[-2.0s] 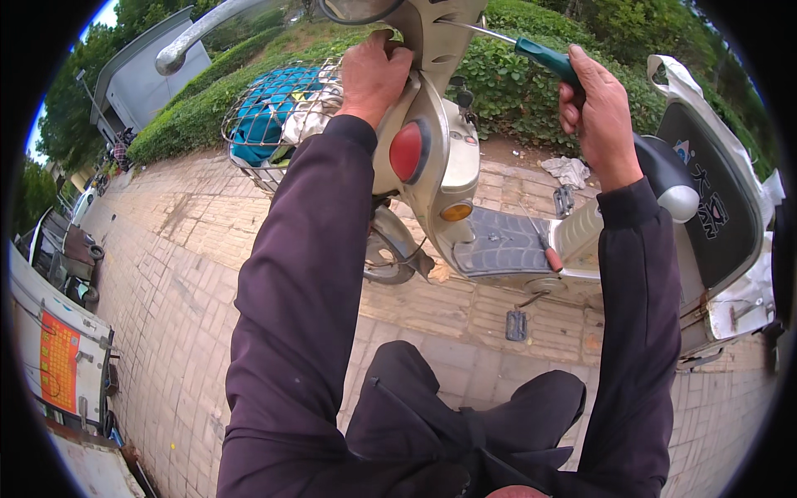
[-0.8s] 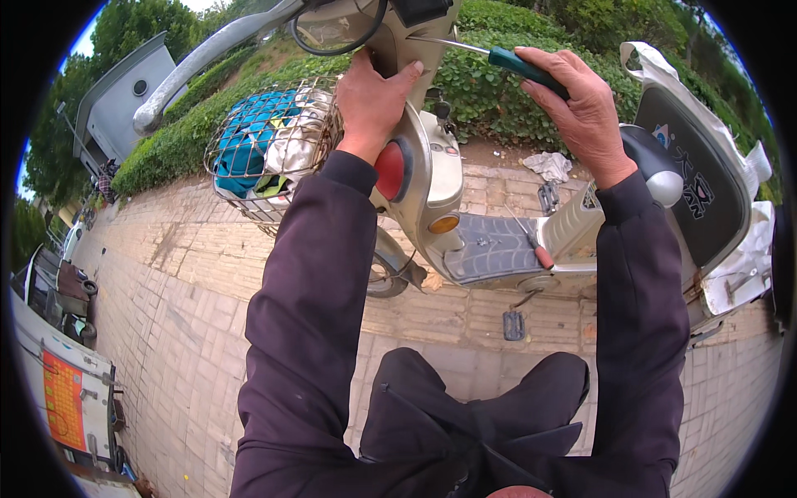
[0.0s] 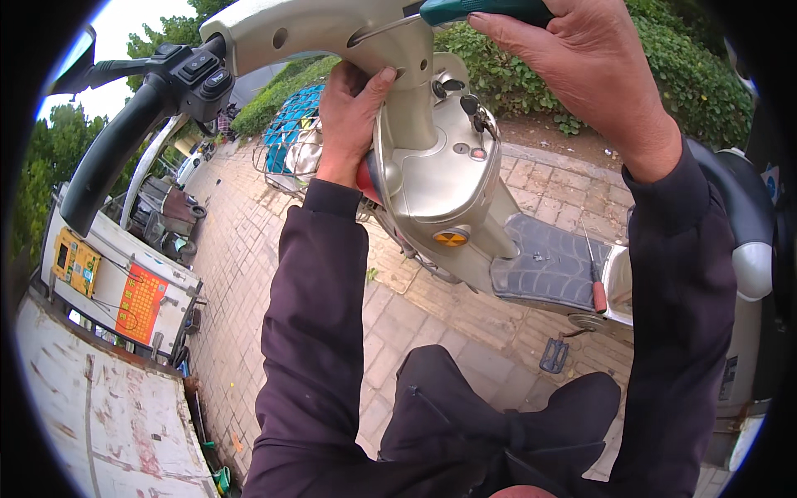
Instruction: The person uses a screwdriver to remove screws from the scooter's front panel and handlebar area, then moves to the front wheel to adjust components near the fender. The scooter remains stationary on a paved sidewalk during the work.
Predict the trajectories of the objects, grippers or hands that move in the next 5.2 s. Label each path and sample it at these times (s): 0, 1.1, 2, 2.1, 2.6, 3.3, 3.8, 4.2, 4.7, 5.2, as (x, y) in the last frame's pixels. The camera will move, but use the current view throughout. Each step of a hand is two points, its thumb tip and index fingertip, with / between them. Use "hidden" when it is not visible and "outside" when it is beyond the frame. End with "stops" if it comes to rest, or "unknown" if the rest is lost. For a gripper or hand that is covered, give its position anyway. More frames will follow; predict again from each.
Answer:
green-handled screwdriver: (441, 10) (450, 6) (437, 20) (434, 21) (443, 20) (445, 17) (471, 7) outside outside (440, 7)
right hand: (491, 12)/outside (498, 7)/outside (476, 22)/outside (481, 24)/outside (496, 27)/outside (484, 5)/outside (477, 13)/(494, 2) (476, 1)/outside (482, 16)/(500, 4) (482, 2)/outside

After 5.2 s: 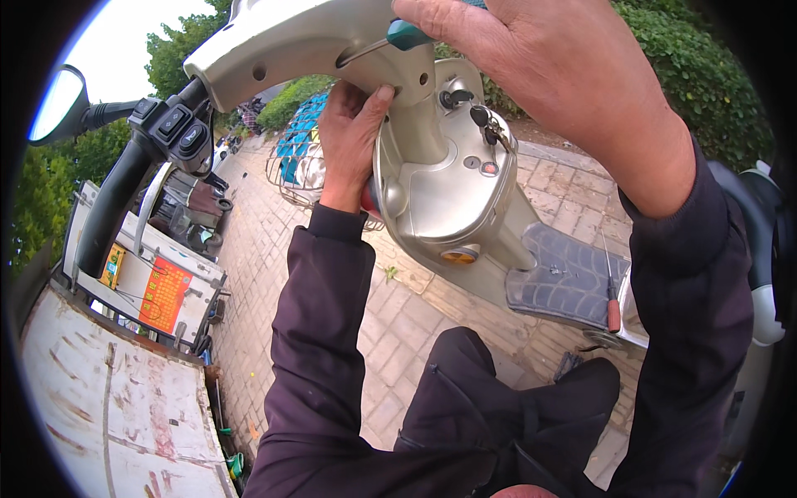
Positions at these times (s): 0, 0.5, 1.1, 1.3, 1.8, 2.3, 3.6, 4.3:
green-handled screwdriver: (405, 34) (398, 38) (411, 39) (419, 24) (406, 30) (419, 34) (422, 29) (411, 25)
left hand: (389, 88)/(378, 70) (396, 87)/(385, 75) (400, 85)/(388, 72) stops
right hand: (450, 22)/(468, 0) outside (447, 46)/outside outside/(490, 14) (420, 17)/(466, 15) (425, 22)/(463, 16) (433, 15)/(450, 9) (401, 15)/(435, 18)

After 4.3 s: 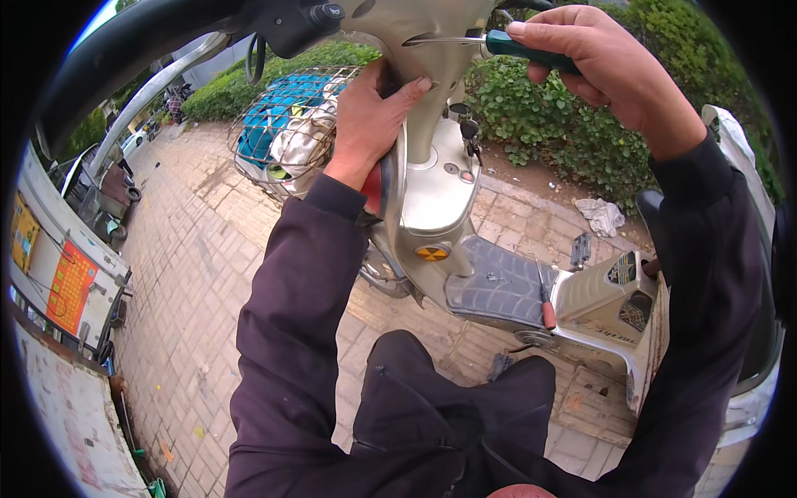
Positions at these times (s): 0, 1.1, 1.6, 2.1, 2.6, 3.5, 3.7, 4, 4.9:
green-handled screwdriver: (499, 42) (496, 44) (510, 47) (665, 159) (675, 166) (671, 170) (671, 168) (665, 179) (683, 177)
left hand: (428, 82)/(409, 70) (429, 83)/(410, 69) (426, 84)/(407, 66) (400, 72)/(393, 57) (393, 68)/(387, 58) (429, 82)/(407, 69) (387, 71)/(369, 67) (76, 365)/(48, 257) unknown
right hand: (504, 33)/(514, 45) (515, 38)/(521, 57) (538, 54)/(556, 60) (676, 171)/(667, 171) (687, 172)/(677, 179) (684, 176)/(674, 184) (684, 177)/(674, 185) (679, 186)/(669, 189) (692, 194)/(681, 187)

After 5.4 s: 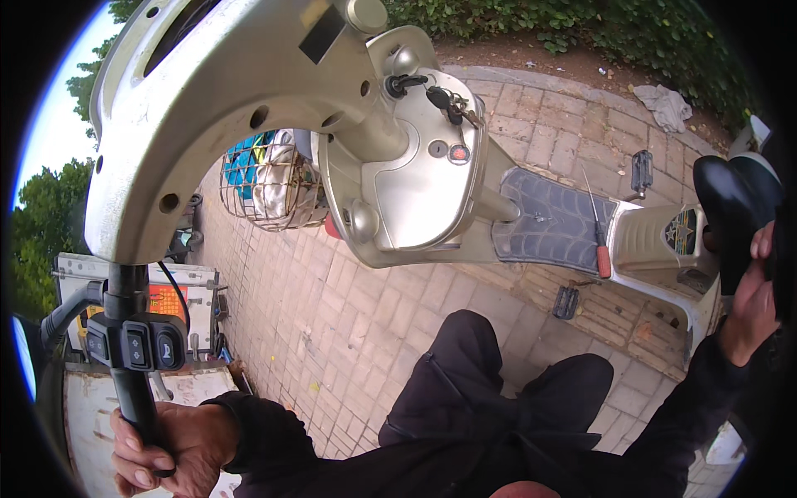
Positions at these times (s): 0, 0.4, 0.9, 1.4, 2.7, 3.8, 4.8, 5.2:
green-handled screwdriver: (696, 148) (623, 160) (488, 93) (474, 103) outside hidden outside (636, 143)
left hand: outside/(124, 491) outside/(143, 459) (217, 481)/(178, 451) (213, 414)/(151, 374) (236, 394)/(219, 394) (228, 390)/(210, 398) (242, 389)/(233, 392) (250, 388)/(240, 402)

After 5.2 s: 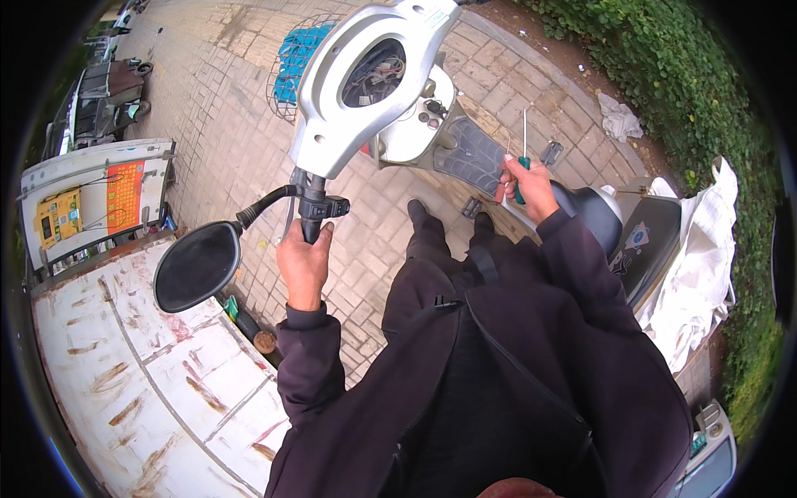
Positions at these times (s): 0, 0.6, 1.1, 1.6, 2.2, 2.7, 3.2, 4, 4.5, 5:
green-handled screwdriver: (524, 161) (527, 194) (412, 85) (421, 64) (550, 243) (590, 219) (594, 229) (589, 221) (586, 215) (588, 214)
left hand: (330, 226)/(314, 236) (347, 237)/(319, 229) (351, 236)/(326, 224) (353, 234)/(330, 222) (347, 237)/(329, 217) (340, 242)/(325, 228) (345, 260)/(327, 245) (339, 250)/(324, 240) (345, 234)/(301, 219) (352, 215)/(316, 226)
right hand: (507, 155)/(504, 169) (508, 189)/(507, 199) (385, 100)/(380, 85) (396, 77)/(396, 63) (537, 234)/(534, 235) (593, 198)/(581, 206) (599, 208)/(588, 218) (592, 201)/(581, 210) (588, 192)/(579, 202) (588, 192)/(579, 202)

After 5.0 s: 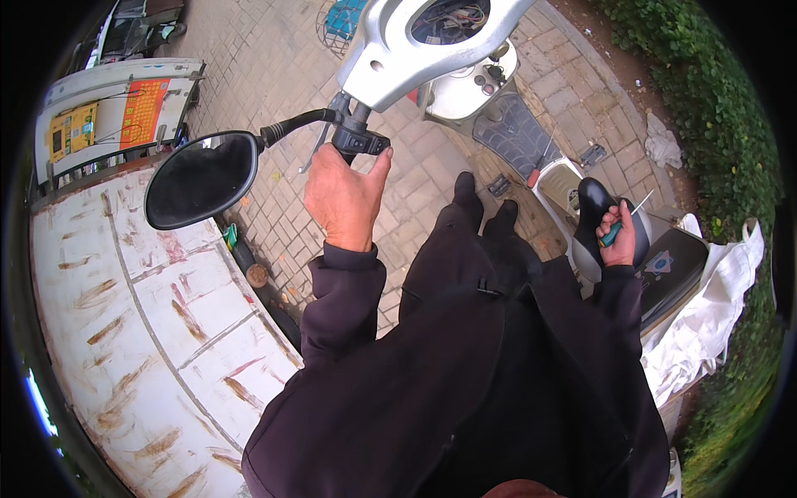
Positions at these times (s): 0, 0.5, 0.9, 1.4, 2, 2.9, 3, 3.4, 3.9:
green-handled screwdriver: (619, 224) (617, 224) (616, 225) (615, 220) (538, 270) (429, 154) (429, 154) (430, 157) (442, 170)
left hand: (386, 157)/(343, 160) (385, 155)/(344, 161) (383, 154)/(342, 160) (382, 148)/(336, 153) (377, 170)/(338, 151) (343, 23)/(337, 20) (345, 21)/(347, 18) (345, 19)/(351, 15) (387, 25)/(396, 27)
right hand: (624, 202)/(613, 209) (623, 202)/(611, 209) (622, 202)/(611, 209) (622, 200)/(608, 205) (528, 252)/(521, 256) (411, 142)/(416, 146) (413, 144)/(416, 148) (414, 145)/(416, 152) (424, 148)/(419, 157)

